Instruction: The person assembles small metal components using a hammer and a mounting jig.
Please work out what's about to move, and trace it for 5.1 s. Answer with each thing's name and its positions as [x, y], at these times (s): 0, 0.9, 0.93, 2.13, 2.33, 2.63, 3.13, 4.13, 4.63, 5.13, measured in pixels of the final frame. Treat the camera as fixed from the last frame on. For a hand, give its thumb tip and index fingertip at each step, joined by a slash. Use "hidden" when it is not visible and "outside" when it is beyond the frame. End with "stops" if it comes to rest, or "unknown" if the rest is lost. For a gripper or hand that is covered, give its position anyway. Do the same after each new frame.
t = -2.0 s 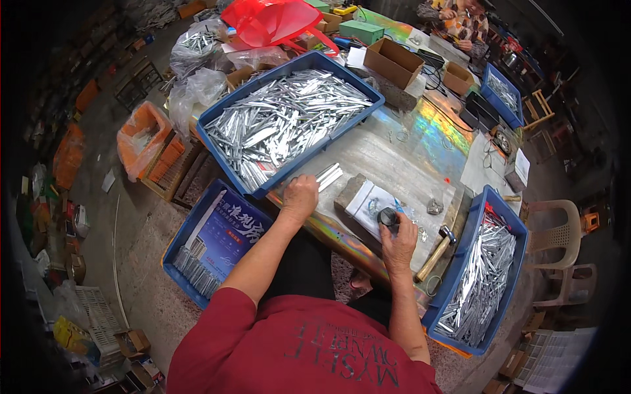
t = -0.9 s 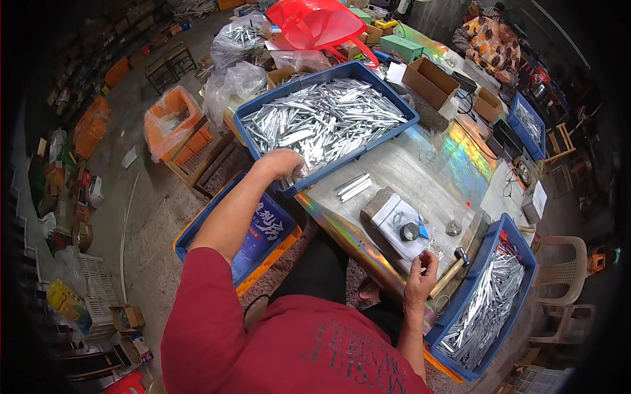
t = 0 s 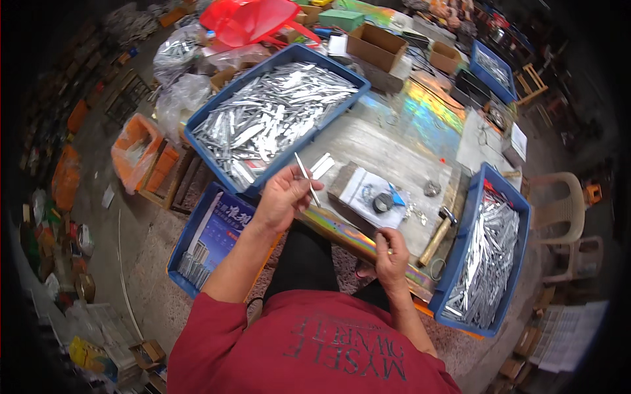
thin silver metal strip: [308, 178] [357, 225] [357, 225] [364, 222] [365, 227] [364, 225] [363, 227] [361, 225] [363, 194] [369, 189]
left hand: [309, 179]/[310, 173] [363, 233]/[365, 232] [364, 234]/[366, 233] [371, 225]/[371, 229] [369, 224]/[370, 228] [369, 226]/[369, 229] [370, 229]/[370, 230] [366, 224]/[368, 226] [371, 198]/[370, 200] [376, 190]/[374, 192]
right hand: [381, 237]/[382, 231] [413, 220]/[413, 220] [413, 217]/[413, 218] [390, 242]/[388, 238] [383, 245]/[385, 236] [380, 244]/[384, 236] [379, 245]/[388, 236] [379, 241]/[374, 243] [385, 240]/[377, 237] [385, 248]/[378, 247]

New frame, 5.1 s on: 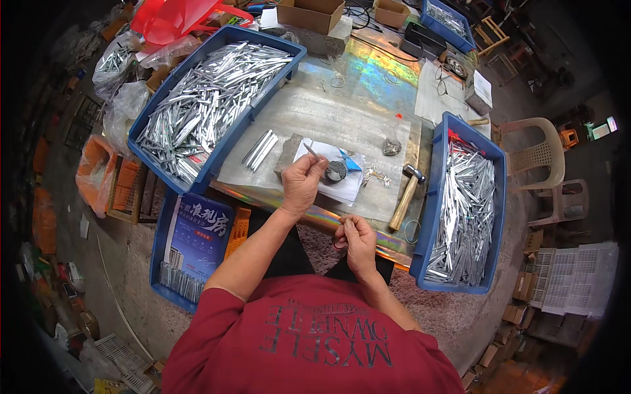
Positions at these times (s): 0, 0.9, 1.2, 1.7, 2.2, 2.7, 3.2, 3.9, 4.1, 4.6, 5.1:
wooden-handled hammer: [407, 195] [407, 195] [407, 195] [407, 195] [412, 195] [369, 183] [407, 177] [408, 190] [408, 195] stops
thin silver metal strip: [318, 160] [334, 169] [335, 173] [336, 178] [337, 180] [338, 180] [338, 182] [338, 181] [336, 175] [332, 198] [341, 209]
left hand: [326, 160]/[325, 162] [338, 170]/[335, 166] [338, 170]/[335, 167] [335, 170]/[333, 167] [338, 173]/[334, 168] [337, 173]/[334, 168] [336, 173]/[333, 168] [337, 170]/[335, 167] [335, 162]/[333, 160] [331, 193]/[332, 191] [335, 212]/[333, 208]
right hand: [348, 219]/[341, 219] [364, 178]/[360, 174] [337, 163]/[336, 153] [346, 199]/[357, 179] [402, 205]/[407, 194] [379, 213]/[382, 178] [406, 211]/[415, 177] [410, 196]/[414, 183] [412, 198]/[411, 189] [368, 212]/[377, 197] [349, 211]/[352, 209]

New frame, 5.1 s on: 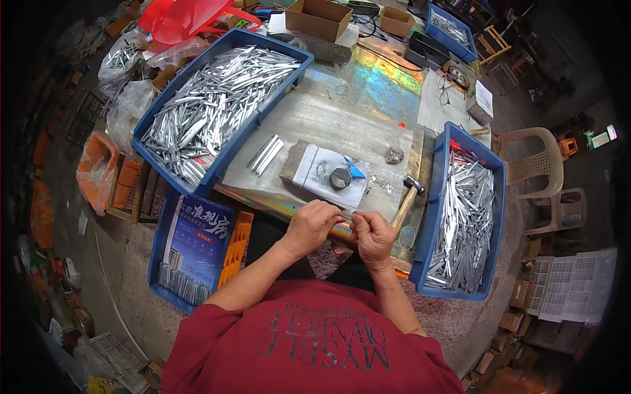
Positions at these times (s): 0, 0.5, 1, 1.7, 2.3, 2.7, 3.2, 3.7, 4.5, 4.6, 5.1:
thin silver metal strip: [345, 215] [303, 179] [270, 150] hidden hidden hidden hidden hidden hidden hidden hidden
thin silver metal strip: hidden hidden hidden hidden hidden [204, 149] [309, 203] [320, 207] [309, 207] stops
left hand: [339, 218]/[337, 214] [304, 194]/[302, 189] [269, 163]/[263, 163] [209, 165]/[211, 160] [213, 153]/[212, 148] [203, 138]/[204, 135] [291, 179]/[290, 179] [329, 214]/[332, 215] [318, 213]/[320, 215] stops
right hand: [353, 217]/[356, 215] [363, 214]/[361, 198] [371, 217]/[362, 215] [365, 220]/[356, 219] [369, 221]/[360, 222] [367, 222]/[358, 222] [333, 220]/[326, 220] [350, 219]/[346, 222] [378, 206]/[378, 198] [382, 205]/[383, 197] [382, 200]/[383, 200]

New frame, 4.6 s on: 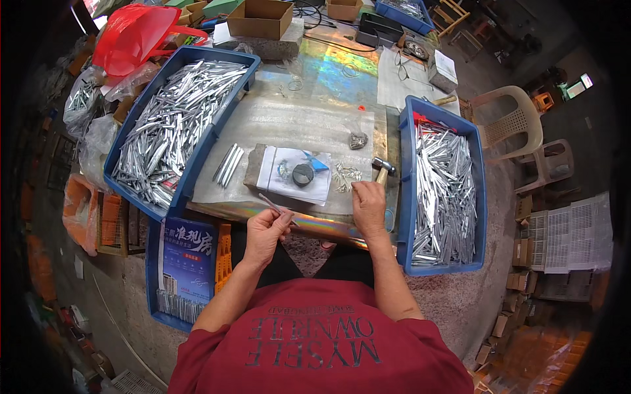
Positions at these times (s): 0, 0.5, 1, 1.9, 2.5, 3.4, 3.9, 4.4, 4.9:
thin silver metal strip: [278, 210] [280, 214] [280, 214] [303, 201] [300, 202] [302, 209] [282, 182] [286, 167] [294, 172]
left hand: [288, 213]/[291, 216] [289, 217]/[292, 219] [290, 218]/[293, 221] [307, 198]/[312, 201] [305, 200]/[308, 205] [308, 208]/[310, 210] [294, 184]/[297, 187] [292, 166]/[292, 168] [305, 174]/[302, 171]
right hand: [355, 193]/[354, 185] [355, 188]/[356, 187] [358, 186]/[358, 184] [333, 210]/[335, 197] [325, 216]/[328, 202] [323, 218]/[330, 203] [325, 211]/[329, 195] [334, 214]/[332, 206] [309, 170]/[307, 157]

